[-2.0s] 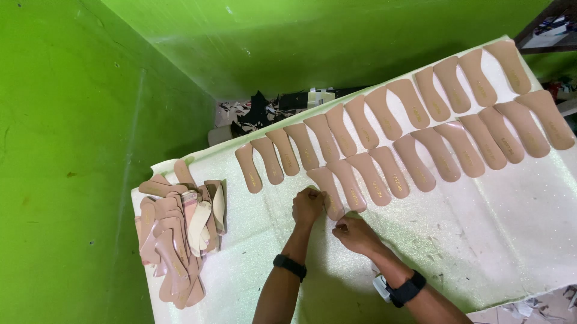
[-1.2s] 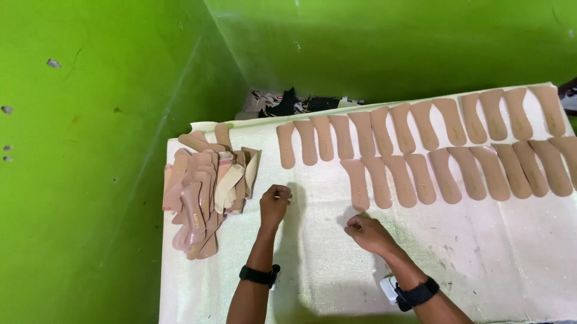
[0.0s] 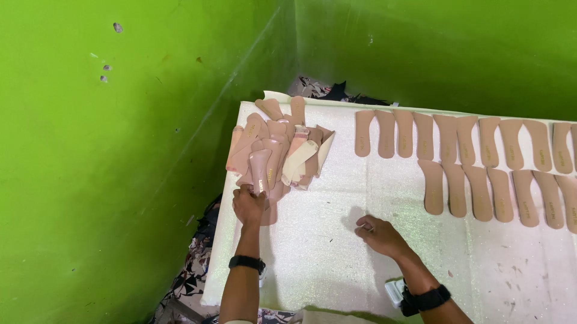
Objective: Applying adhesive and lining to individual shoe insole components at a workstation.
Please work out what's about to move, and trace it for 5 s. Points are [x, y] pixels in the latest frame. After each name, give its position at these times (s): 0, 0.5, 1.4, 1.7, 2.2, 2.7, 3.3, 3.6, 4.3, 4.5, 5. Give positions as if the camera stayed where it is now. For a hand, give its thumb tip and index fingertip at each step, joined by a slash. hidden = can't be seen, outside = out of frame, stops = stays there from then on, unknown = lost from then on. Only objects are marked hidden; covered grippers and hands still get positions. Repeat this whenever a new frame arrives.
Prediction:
tan insole lining: [260, 172] [264, 177] [392, 218] [397, 228] [409, 213] [408, 200] stops
left hand: [264, 195]/[252, 190] [264, 195]/[261, 195] [387, 243]/[381, 241] [394, 238]/[394, 235] [403, 217]/[404, 215] [398, 202]/[394, 203] [397, 199]/[396, 198] [400, 199]/[396, 199] stops
right hand: [356, 231]/[359, 226] [352, 232]/[354, 225] [386, 258]/[382, 261] [398, 267]/[392, 269] [420, 247]/[415, 248] [429, 235]/[429, 223] [425, 230]/[423, 222] stops

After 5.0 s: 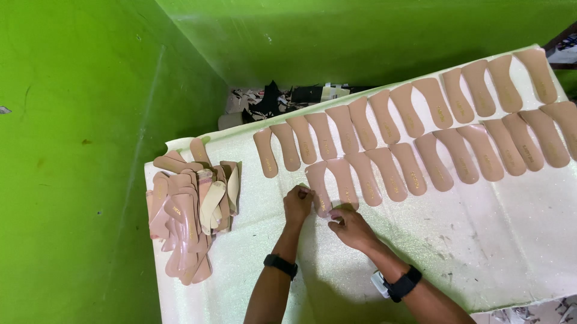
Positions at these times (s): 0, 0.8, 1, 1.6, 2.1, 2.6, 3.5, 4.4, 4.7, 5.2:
tan insole lining: hidden [175, 221] [175, 221] [175, 211] [163, 219] [202, 220] [285, 243] [302, 196] stops
left hand: [311, 191]/[308, 193] [271, 206]/[270, 205] [219, 223]/[219, 223] [188, 228]/[173, 222] [182, 227]/[175, 225] [212, 237]/[208, 235] [278, 239]/[278, 238] [296, 194]/[292, 196] [298, 189]/[294, 191] [297, 190]/[293, 190]
right hand: [330, 223]/[330, 215] [308, 231]/[310, 221] [289, 238]/[290, 227] [264, 246]/[267, 234] [254, 247]/[258, 235] [248, 257]/[246, 246] [300, 271]/[305, 274] [316, 224]/[319, 217] [314, 218]/[315, 211] [312, 221]/[313, 213]

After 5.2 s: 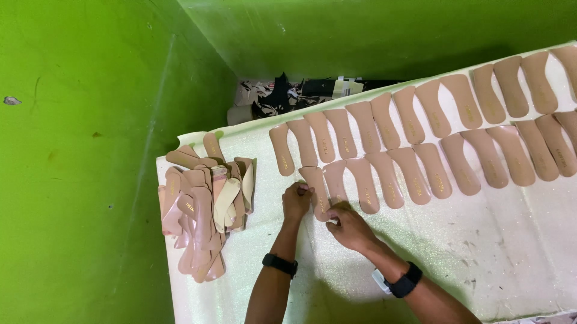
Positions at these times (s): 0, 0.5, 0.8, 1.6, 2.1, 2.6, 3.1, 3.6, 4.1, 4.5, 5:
tan insole lining: [202, 217] [202, 217] [202, 217] [202, 217] [202, 217] [202, 217] [196, 208] [176, 222] [185, 235] [244, 251] [269, 273]
left hand: [312, 189]/[307, 190] [311, 188]/[307, 189] [312, 188]/[307, 189] [310, 188]/[306, 189] [254, 218]/[257, 217] [197, 251]/[196, 248] [200, 229]/[184, 223] [171, 240]/[170, 242] [177, 261]/[177, 261] [231, 276]/[231, 274] [237, 260]/[250, 262]
right hand: [329, 224]/[329, 216] [328, 226]/[329, 217] [329, 227]/[330, 220] [328, 229]/[331, 220] [328, 234]/[326, 223] [319, 230]/[316, 221] [302, 250]/[305, 238] [275, 250]/[277, 238] [224, 271]/[222, 257] [244, 291]/[245, 282] [277, 307]/[276, 297]

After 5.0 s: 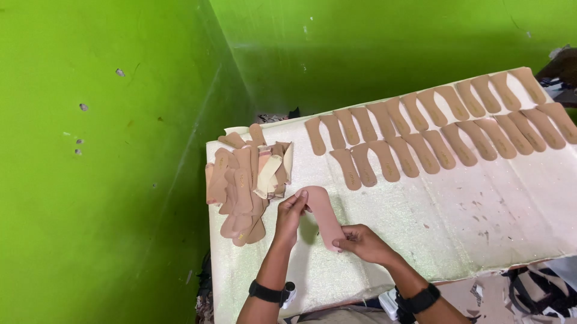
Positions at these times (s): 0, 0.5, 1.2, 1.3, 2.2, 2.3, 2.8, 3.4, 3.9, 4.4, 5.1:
tan insole lining: [325, 217] [330, 222] [330, 233] [330, 233] [331, 215] [332, 210] [337, 184] [335, 177] [339, 176] [338, 176] [327, 171]
left hand: [305, 193]/[313, 200] [306, 197]/[309, 206] [315, 205]/[316, 212] [314, 204]/[315, 210] [313, 190]/[316, 196] [313, 185]/[315, 184] [330, 185]/[326, 177] [329, 179]/[326, 172] [331, 178]/[328, 173] [331, 176]/[328, 174] [292, 174]/[292, 172]
right hand: [335, 242]/[330, 239] [348, 246]/[346, 248] [348, 251]/[356, 260] [350, 249]/[356, 258] [354, 227]/[352, 228] [355, 224]/[354, 223] [350, 202]/[353, 199] [345, 201]/[346, 190] [348, 199]/[349, 189] [347, 200]/[347, 191] [338, 195]/[338, 186]

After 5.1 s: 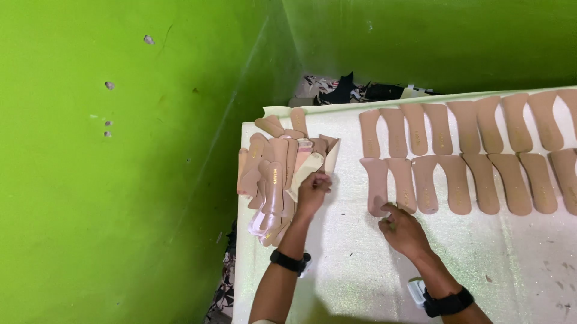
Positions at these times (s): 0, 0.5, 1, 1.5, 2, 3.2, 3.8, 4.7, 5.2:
tan insole lining: [275, 188] [275, 188] [270, 188] [269, 187] [267, 185] [358, 249] [503, 307] outside outside
left hand: [328, 183]/[329, 179] [270, 194]/[271, 192] [258, 196]/[260, 194] [255, 199]/[254, 195] [262, 205]/[252, 198] [347, 239]/[346, 233] [504, 287]/[499, 280] outside outside
right hand: [381, 223]/[382, 209] [371, 229]/[363, 208] [365, 229]/[361, 209] [353, 226]/[355, 206] [334, 226]/[335, 211] [384, 273]/[382, 262] outside outside outside

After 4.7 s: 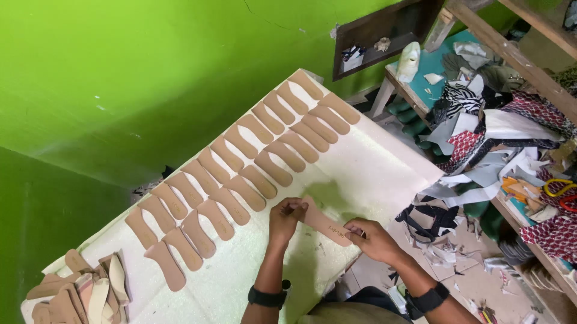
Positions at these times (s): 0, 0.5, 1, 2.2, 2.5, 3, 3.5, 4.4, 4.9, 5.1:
tan insole lining: [324, 222] [340, 185] [384, 136] [386, 130] [388, 128] [385, 130] [385, 131] [387, 129] stops
left hand: [304, 205]/[304, 203] [323, 172]/[317, 165] [361, 125]/[355, 126] [377, 138]/[377, 141] [379, 137]/[379, 139] [377, 140]/[376, 141] [377, 139]/[376, 142] [379, 137]/[378, 140] [371, 141]/[371, 142] [351, 155]/[351, 155]
right hand: [347, 235]/[345, 232] [362, 199]/[360, 198] [403, 150]/[400, 150] [402, 142]/[402, 141] [403, 140]/[404, 140] [402, 143]/[404, 141] [402, 143]/[403, 141] [404, 141]/[405, 139] [410, 136]/[413, 133] [409, 136]/[409, 134]

